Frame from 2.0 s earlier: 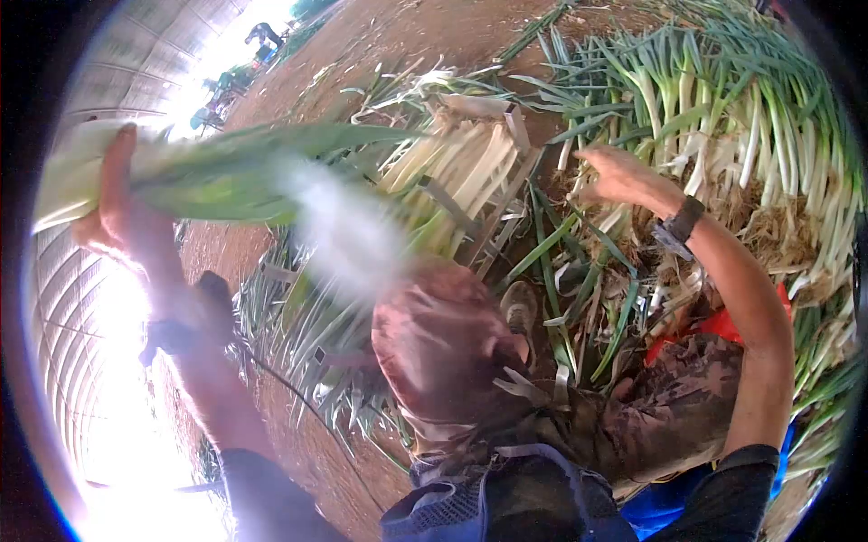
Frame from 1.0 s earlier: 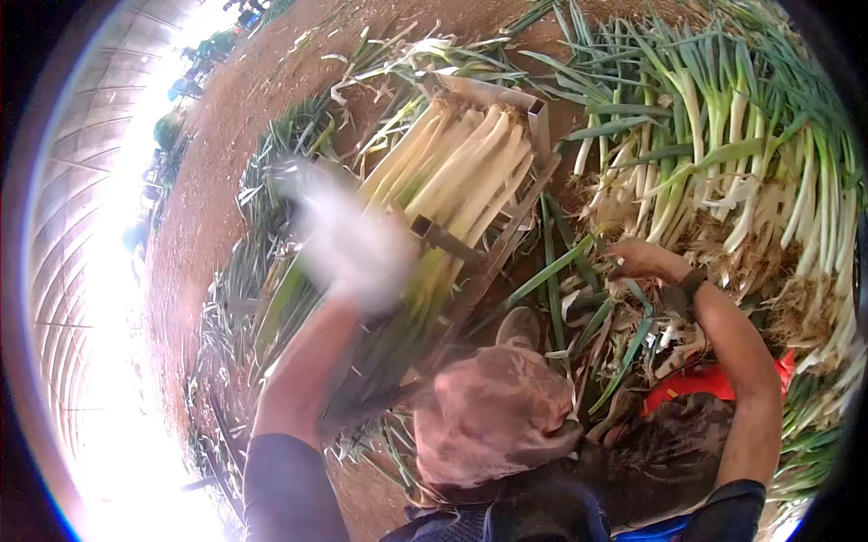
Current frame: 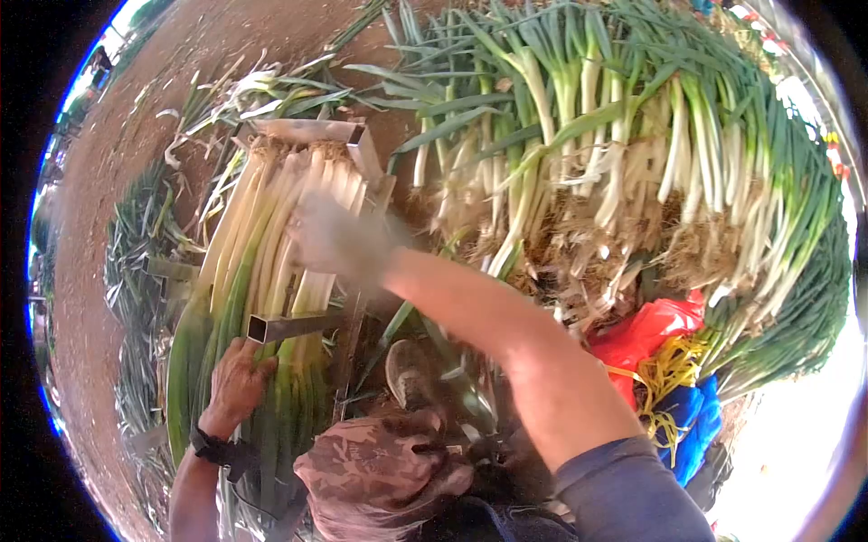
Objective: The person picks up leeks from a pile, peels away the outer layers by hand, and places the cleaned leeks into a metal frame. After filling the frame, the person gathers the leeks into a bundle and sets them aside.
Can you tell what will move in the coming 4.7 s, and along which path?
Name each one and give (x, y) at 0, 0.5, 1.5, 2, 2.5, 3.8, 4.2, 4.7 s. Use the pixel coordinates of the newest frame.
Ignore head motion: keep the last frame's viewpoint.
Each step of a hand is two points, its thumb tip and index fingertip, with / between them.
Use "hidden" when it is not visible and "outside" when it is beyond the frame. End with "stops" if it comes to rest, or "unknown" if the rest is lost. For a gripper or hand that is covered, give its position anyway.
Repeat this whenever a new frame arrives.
single leek with a yellowed sheath: hidden hidden (651, 148) (591, 97) (589, 92) (621, 195) (698, 279) hidden
left hand: (274, 360)/(263, 340) (256, 388)/(240, 345) (633, 410)/(642, 373) (599, 326)/(602, 305) (599, 324)/(600, 310) (614, 199)/(607, 212) (682, 306)/(677, 276) unknown
right hand: (295, 261)/(283, 240) (464, 225)/(458, 222) (628, 216)/(627, 214) (586, 168)/(590, 171) (578, 156)/(593, 146) (544, 404)/(517, 403) (521, 423)/(493, 403) (500, 387)/(481, 346)

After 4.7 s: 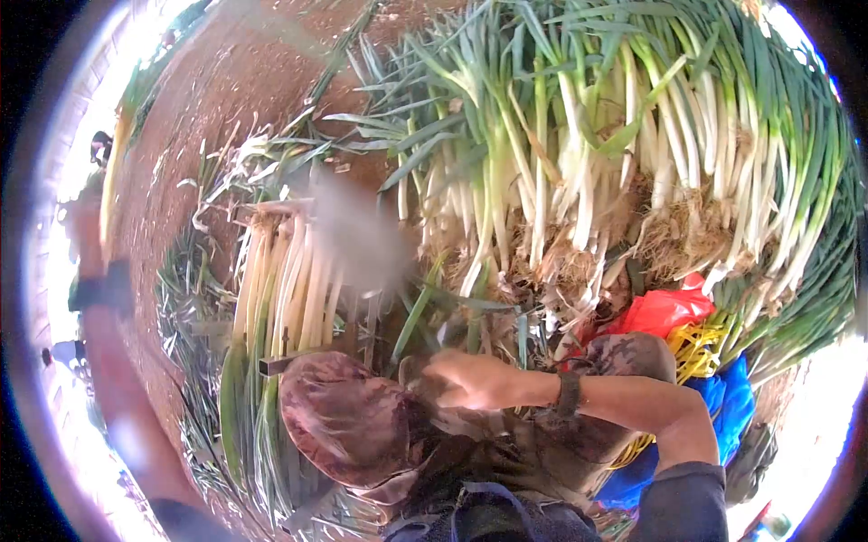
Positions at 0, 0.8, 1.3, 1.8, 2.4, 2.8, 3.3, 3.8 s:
second bunch of leeks with roots: hidden hidden hidden (495, 209) (414, 213) (398, 247) (353, 252) (309, 242)
left hand: (128, 123)/(127, 110) (441, 243)/(431, 213) (392, 234)/(382, 206) (392, 241)/(381, 215) (406, 249)/(391, 223) (426, 266)/(432, 268) (358, 266)/(374, 242) (293, 243)/(317, 221)
right hand: (441, 403)/(432, 368) (495, 239)/(517, 221) (515, 185)/(528, 189) (473, 243)/(489, 237) (411, 271)/(417, 254) (414, 336)/(420, 294) (488, 208)/(489, 202) (498, 205)/(516, 182)

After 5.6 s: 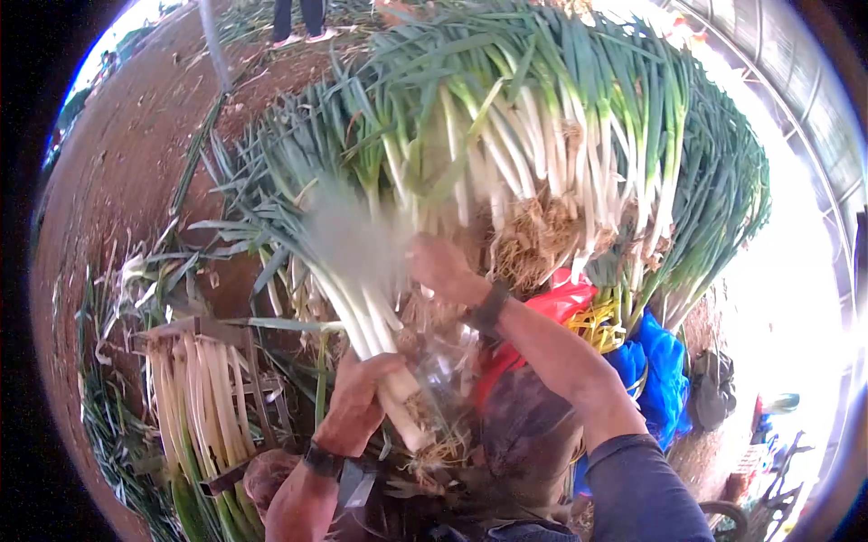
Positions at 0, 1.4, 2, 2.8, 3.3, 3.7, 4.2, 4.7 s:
second bunch of leeks with roots: (355, 309) (376, 291) (382, 299) (393, 305) (390, 306) (393, 332) (386, 463) (394, 531)
left hand: (399, 360)/(399, 344) (416, 351)/(408, 343) (417, 350)/(409, 343) (429, 361)/(424, 356) (428, 364)/(426, 360) (426, 380)/(432, 379) (416, 496)/(418, 474) outside
right hand: (410, 261)/(410, 245) (569, 172)/(572, 173) (623, 166)/(628, 160) (578, 197)/(588, 176) (572, 194)/(600, 169) (509, 274)/(507, 264) (408, 508)/(396, 461) (402, 517)/(359, 513)

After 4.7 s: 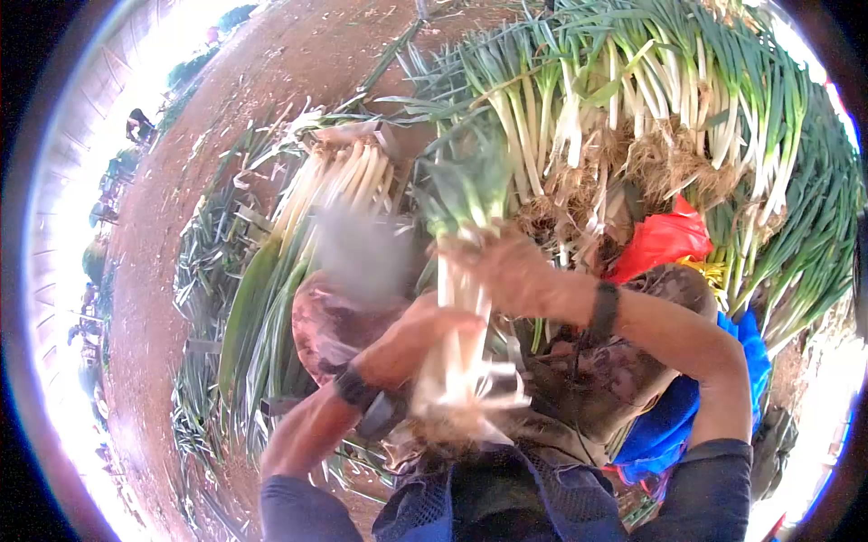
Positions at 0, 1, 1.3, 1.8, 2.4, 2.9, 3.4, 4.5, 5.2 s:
second bunch of leeks with roots: (464, 278) (543, 166) (518, 172) (484, 176) (454, 201) (440, 210) (466, 216) (390, 149) (448, 171)
long peeled outer leek leaf: hidden hidden hidden hidden hidden (613, 197) (529, 217) (518, 266) hidden
left hand: (466, 320)/(482, 313) (529, 234)/(475, 148) (546, 262)/(537, 209) (515, 247)/(499, 202) (479, 239)/(491, 186) (462, 256)/(488, 232) (480, 259)/(500, 258) (418, 180)/(430, 139) (478, 235)/(493, 179)
right hand: (475, 286)/(444, 249) (532, 192)/(518, 144) (517, 187)/(492, 144) (451, 182)/(458, 135) (468, 197)/(514, 189) outside (513, 30)/(519, 56) (428, 141)/(421, 87) (435, 151)/(433, 137)

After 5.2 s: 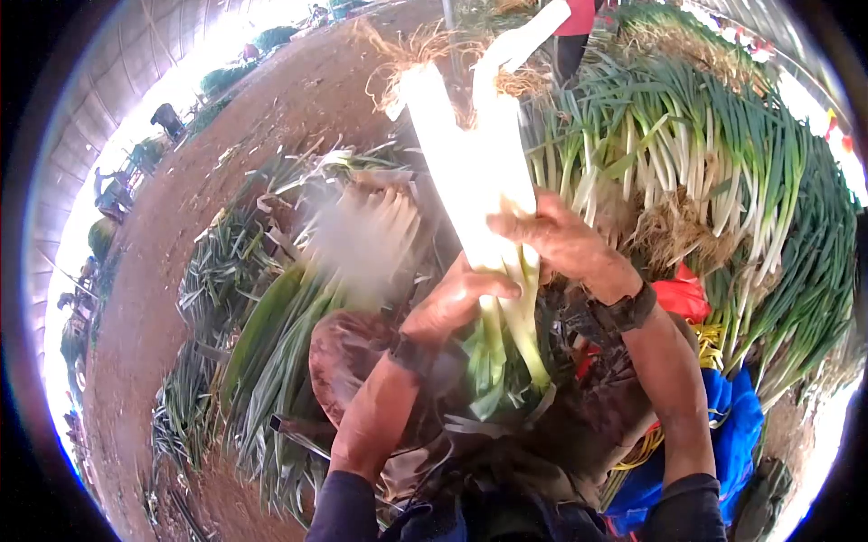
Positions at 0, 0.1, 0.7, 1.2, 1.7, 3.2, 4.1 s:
second bunch of leeks with roots: (495, 230) (501, 229) (551, 226) (591, 224) (654, 219) (101, 303) (307, 256)
left hand: (513, 287)/(528, 241) (510, 284)/(526, 242) (546, 271)/(564, 245) (540, 312)/(533, 289) (455, 373)/(461, 354) (122, 324)/(92, 289) (317, 260)/(315, 247)
right hand: (493, 213)/(484, 199) (491, 238)/(483, 213) (560, 207)/(530, 178) (611, 184)/(595, 148) (702, 135)/(683, 119) (435, 168)/(435, 148) (343, 217)/(344, 202)

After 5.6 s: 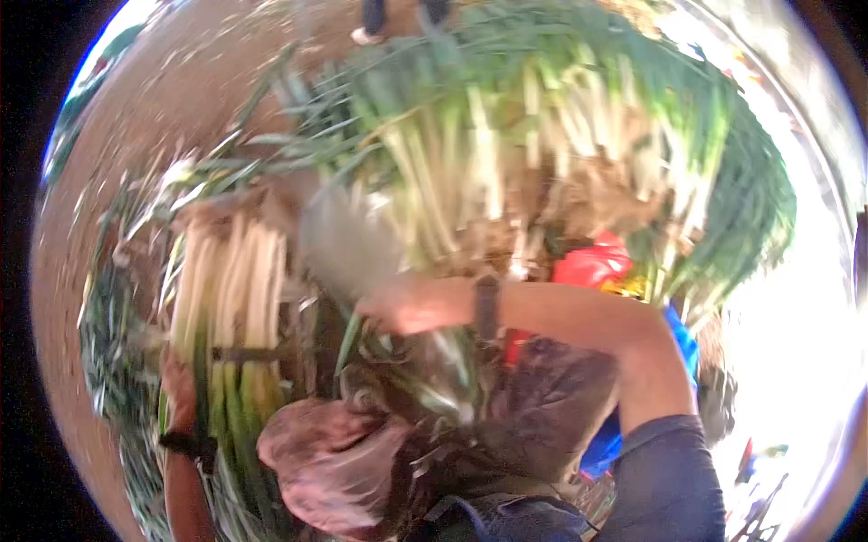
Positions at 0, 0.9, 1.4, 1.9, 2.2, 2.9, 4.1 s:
thick leek with a white stalk: hidden (714, 180) (714, 180) (714, 180) (711, 170) (695, 146) (695, 140)
left hand: (189, 355)/(178, 337) (187, 445)/(181, 409) (224, 427)/(216, 379) (498, 345)/(497, 321) (521, 316)/(522, 301) (500, 318)/(501, 300) (509, 328)/(515, 310)
right hand: (387, 324)/(374, 308) (627, 175)/(623, 174) (673, 225)/(678, 225) (670, 207)/(681, 205) (671, 198)/(680, 199) (668, 172)/(670, 180) (669, 174)/(673, 162)

